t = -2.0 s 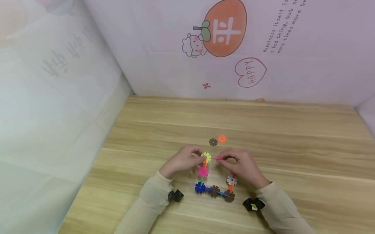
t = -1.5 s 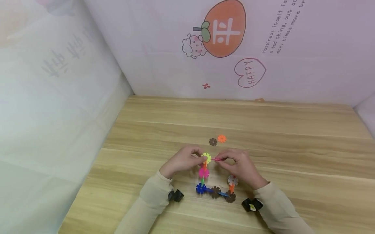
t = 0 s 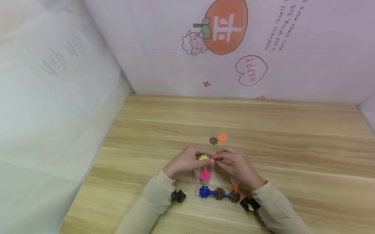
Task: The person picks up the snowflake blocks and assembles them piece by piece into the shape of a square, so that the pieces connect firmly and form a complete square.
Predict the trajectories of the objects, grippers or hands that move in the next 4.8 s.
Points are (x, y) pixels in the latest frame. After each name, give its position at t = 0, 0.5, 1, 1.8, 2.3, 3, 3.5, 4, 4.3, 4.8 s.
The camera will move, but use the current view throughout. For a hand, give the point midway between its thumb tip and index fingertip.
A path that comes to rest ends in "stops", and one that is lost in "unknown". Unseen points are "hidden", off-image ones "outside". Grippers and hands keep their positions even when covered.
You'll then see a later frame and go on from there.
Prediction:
orange snowflake block: (222, 137) (222, 137) (222, 137) (223, 141) (226, 150) (220, 160) (218, 159) stops
right hand: (217, 162) (225, 152) (228, 139) (225, 143) (228, 151) (222, 159) (221, 159) stops

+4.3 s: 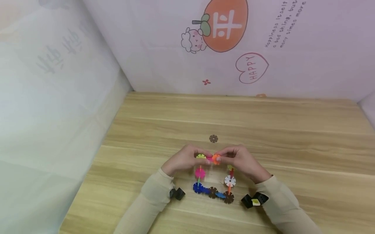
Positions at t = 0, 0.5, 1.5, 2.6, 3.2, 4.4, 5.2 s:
orange snowflake block: (216, 159) (216, 159) (209, 162) stops
brown snowflake block: (213, 138) (213, 138) (213, 138) (212, 138) (213, 143) (215, 158) (214, 159)
right hand: (219, 159) (219, 159) (215, 156) (214, 139) (216, 143) (219, 160) (219, 162)

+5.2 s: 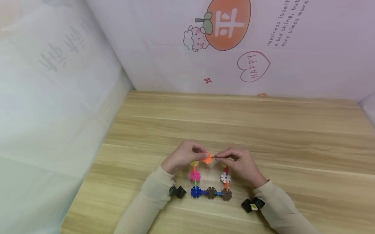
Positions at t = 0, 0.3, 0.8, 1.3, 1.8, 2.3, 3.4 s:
left hand: (212, 156) (213, 158) (214, 158) (214, 156) (218, 159) (219, 163) (218, 152)
right hand: (221, 160) (220, 161) (220, 160) (228, 157) (228, 160) (228, 160) (228, 156)

